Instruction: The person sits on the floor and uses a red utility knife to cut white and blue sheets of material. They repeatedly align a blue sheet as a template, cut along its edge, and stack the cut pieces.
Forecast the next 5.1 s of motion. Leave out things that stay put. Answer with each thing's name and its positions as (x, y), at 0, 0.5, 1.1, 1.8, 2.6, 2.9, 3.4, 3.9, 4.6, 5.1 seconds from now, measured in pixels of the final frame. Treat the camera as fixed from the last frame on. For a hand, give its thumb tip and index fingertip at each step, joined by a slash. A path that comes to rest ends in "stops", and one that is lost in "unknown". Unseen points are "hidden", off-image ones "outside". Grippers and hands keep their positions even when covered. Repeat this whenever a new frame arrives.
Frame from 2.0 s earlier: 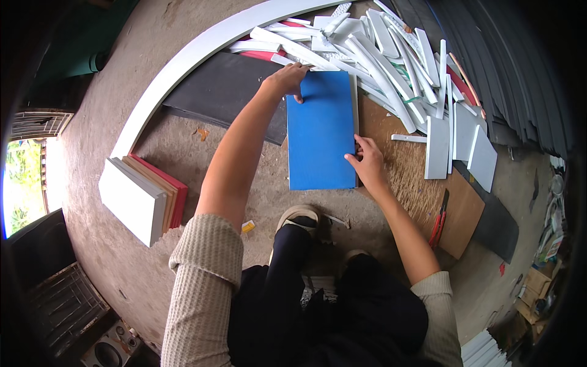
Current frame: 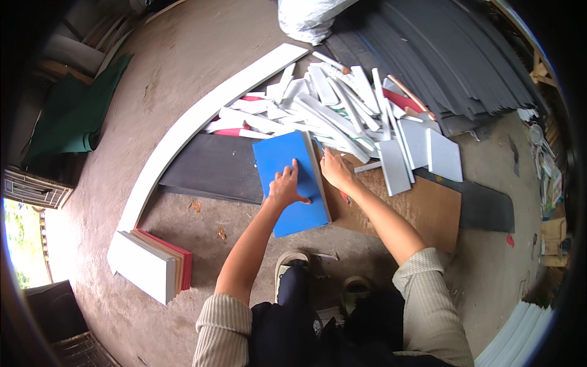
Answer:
blue template sheet: (291, 183) (284, 185) (284, 185) (284, 185) (284, 185) (284, 185) (284, 185) (284, 185) (281, 182) (256, 180)
red utility knife: (339, 187) (316, 169) (340, 261) (312, 172) (346, 256) (321, 177) (318, 183) (354, 268) (320, 177) (329, 162)
white rectangular sheet: (316, 174) (308, 178) (308, 178) (308, 178) (308, 178) (308, 178) (308, 178) (308, 178) (302, 153) (298, 161)
right hand: (322, 158)/(326, 151) (301, 144)/(308, 142) (336, 257)/(341, 250) (298, 149)/(303, 147) (334, 238)/(338, 232) (310, 150)/(316, 148) (309, 165)/(311, 168) (341, 243)/(345, 241) (309, 168)/(316, 172) (317, 160)/(328, 157)

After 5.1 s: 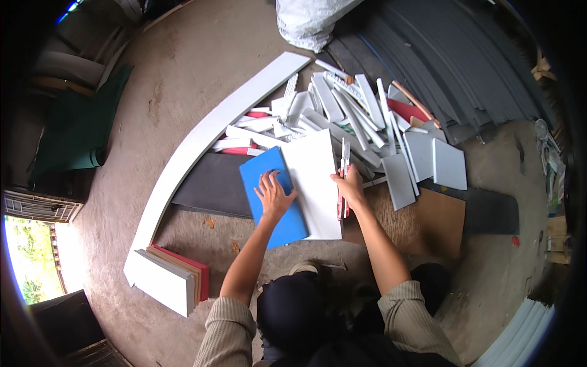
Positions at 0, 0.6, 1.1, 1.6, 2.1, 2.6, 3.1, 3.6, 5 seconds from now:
blue template sheet: (273, 197) (276, 254) stops
red utility knife: (343, 182) (422, 209) (409, 223) (407, 224) (399, 225) (404, 252) (391, 239) (391, 243) (389, 216)
white rectangular sheet: (313, 186) (366, 229) (356, 234) (357, 235) (350, 235) (354, 229) (353, 232) (352, 224) (334, 205)
left hand: (293, 193)/(276, 173) (368, 172)/(367, 153) (373, 180)/(378, 161) (382, 177)/(380, 160) (375, 181)/(373, 168) (379, 188)/(379, 169) (388, 200)/(386, 173) (392, 195)/(384, 182) (334, 163)/(317, 149)
right hand: (332, 176)/(342, 172) (409, 181)/(421, 173) (397, 202)/(403, 197) (393, 208)/(401, 199) (388, 207)/(394, 201) (399, 223)/(402, 218) (385, 209)/(384, 211) (384, 218)/(386, 218) (382, 213)/(387, 210)

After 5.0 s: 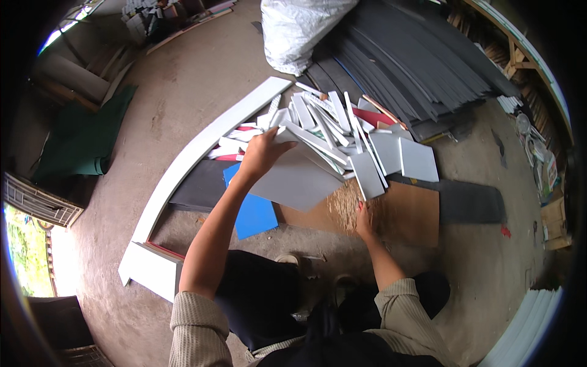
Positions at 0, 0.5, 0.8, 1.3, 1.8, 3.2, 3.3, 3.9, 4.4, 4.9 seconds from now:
white rectangular sheet: (293, 176) (291, 179) (300, 183) (281, 155) (224, 184) (148, 272) stops
long white foam strip: (190, 156) (190, 156) (190, 156) (190, 156) (190, 156) (190, 156) (190, 156) (199, 173) (167, 110) (197, 74)
thin white offcut: (315, 149) (308, 148) (315, 149) (357, 134) hidden hidden hidden hidden hidden hidden
left hand: (294, 146)/(283, 140) (267, 140)/(262, 138) (269, 143)/(263, 135) (232, 148)/(229, 145) (216, 219)/(209, 214) (160, 232)/(154, 229) (168, 213)/(163, 213) (167, 197)/(161, 204) (126, 163)/(118, 171) (107, 141)/(91, 150)
right hand: (356, 208)/(361, 205) (359, 170)/(359, 162) (359, 176)/(360, 174) (357, 151)/(359, 152) (263, 201)/(263, 187) (210, 167)/(213, 162) (214, 156)/(217, 154) (208, 146)/(213, 135) (187, 105)/(193, 95) (236, 86)/(242, 81)

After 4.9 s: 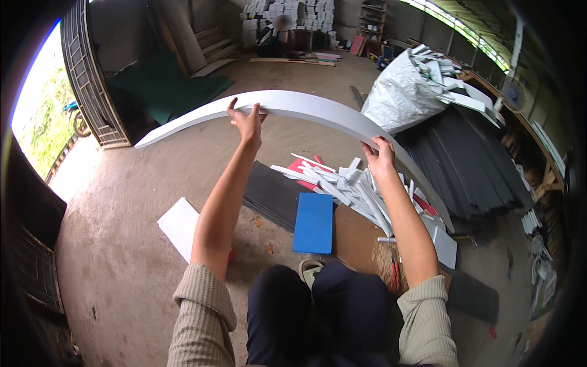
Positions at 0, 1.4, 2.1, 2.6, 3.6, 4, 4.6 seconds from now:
red utility knife: (395, 272) (395, 272) (396, 277) (400, 282) (434, 267) (418, 266) (407, 260)
long white foam strip: (316, 108) (386, 247) (376, 262) (378, 263) (392, 282) (392, 272) (391, 263)
left hand: (261, 105)/(235, 99) (339, 228)/(326, 218) (339, 250)/(359, 224) (340, 249)/(363, 233) (371, 286)/(395, 269) (380, 277)/(394, 252) (305, 236)/(289, 229)
right hand: (373, 137)/(378, 136) (447, 279)/(453, 278) (392, 283)/(401, 279) (392, 297)/(406, 285) (427, 287)/(432, 278) (408, 285)/(418, 276) (364, 255)/(366, 245)

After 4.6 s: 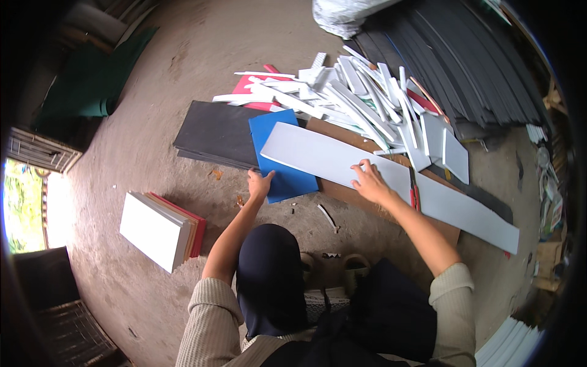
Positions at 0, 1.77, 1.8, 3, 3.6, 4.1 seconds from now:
blue template sheet: (283, 165) (344, 168) (343, 168) (326, 160) stops
long white foam strip: (390, 179) (411, 192) (411, 192) (405, 189) stops
left hand: (274, 172)/(254, 168) (295, 147)/(293, 134) (296, 147)/(294, 135) (292, 152)/(294, 136) (292, 158)/(293, 140) (290, 156)/(292, 141)
right hand: (354, 183)/(354, 168) (388, 180)/(394, 176) (387, 179)/(394, 176) (377, 183)/(385, 178) stops

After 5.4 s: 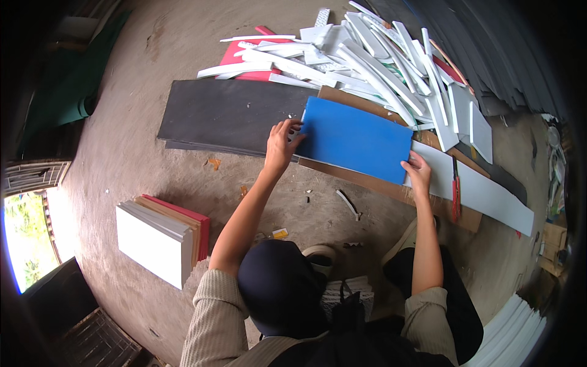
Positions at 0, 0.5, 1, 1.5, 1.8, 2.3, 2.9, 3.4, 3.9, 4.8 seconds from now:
red utility knife: (456, 192) (456, 192) (456, 192) (456, 192) (456, 192) (453, 188) (408, 178) (398, 202) (392, 223) (403, 196)
left hand: (305, 138)/(302, 122) (304, 159)/(307, 136) (301, 156)/(305, 136) (300, 159)/(304, 138) (298, 157)/(306, 133) (384, 185)/(399, 144) stops
right hand: (402, 163)/(409, 151) (399, 161)/(405, 149) (396, 156)/(403, 146) (395, 158)/(401, 148) (396, 157)/(402, 147) (445, 180)/(454, 175) (402, 158)/(406, 160) (394, 177)/(397, 175) (383, 210)/(389, 206) (398, 164)/(400, 165)

